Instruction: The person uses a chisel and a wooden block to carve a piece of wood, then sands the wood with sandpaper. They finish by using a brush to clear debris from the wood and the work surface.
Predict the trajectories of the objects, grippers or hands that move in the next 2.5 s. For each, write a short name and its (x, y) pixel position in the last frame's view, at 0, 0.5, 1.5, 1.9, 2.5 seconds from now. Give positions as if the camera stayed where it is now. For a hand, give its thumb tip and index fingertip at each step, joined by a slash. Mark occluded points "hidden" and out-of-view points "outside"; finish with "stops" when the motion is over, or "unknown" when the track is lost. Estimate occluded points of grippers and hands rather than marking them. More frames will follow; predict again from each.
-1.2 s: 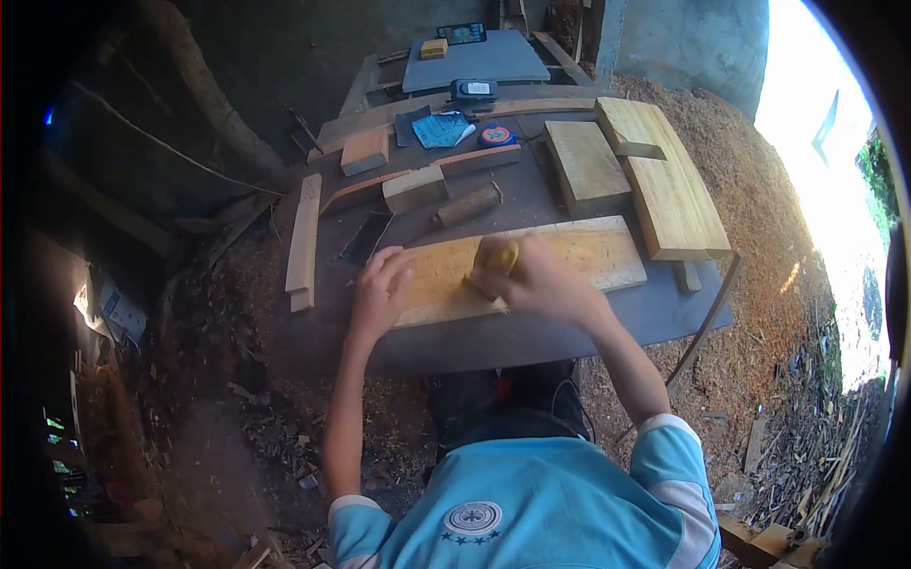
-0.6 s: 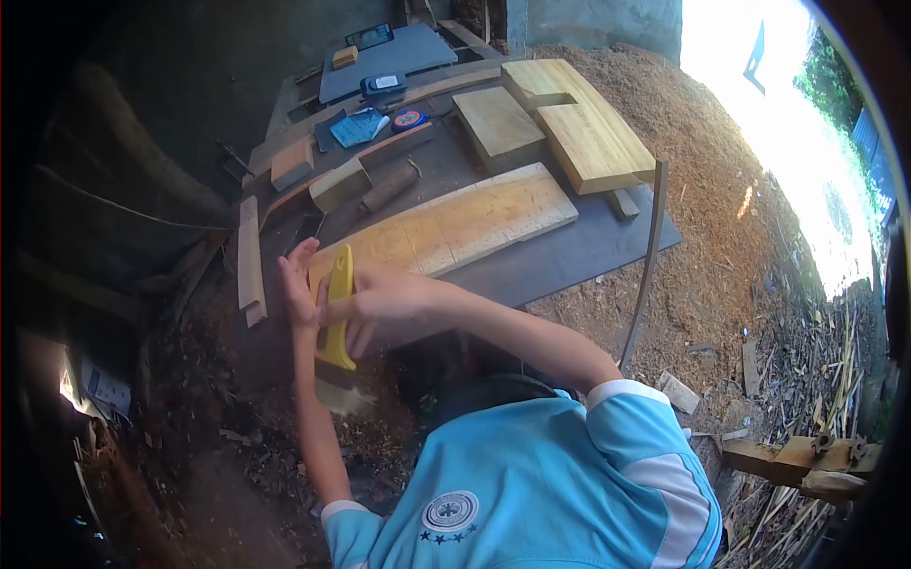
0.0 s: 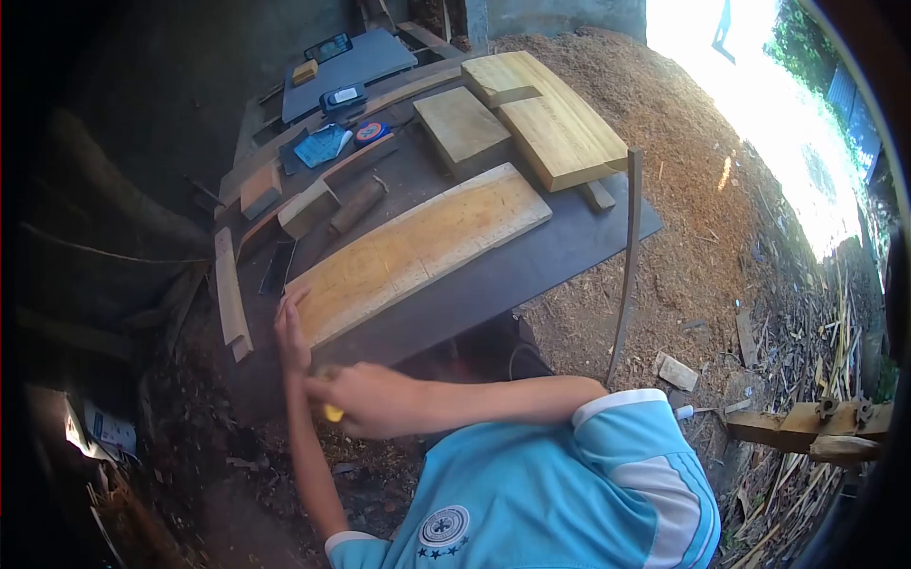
yellow-handled paintbrush: (330, 398) (514, 184) (489, 209) (487, 215) (472, 212)
thick rectangular wooden block: (463, 129) (463, 129) (463, 129) (458, 115) (442, 86)
left hand: (289, 304)/(308, 292) (364, 284)/(356, 258) (385, 152)/(374, 132) (512, 156)/(484, 110) (457, 95)/(440, 77)
right hand: (346, 416)/(326, 391) (540, 168)/(539, 176) (537, 195)/(530, 199) (510, 208)/(513, 214) (506, 209)/(510, 216)

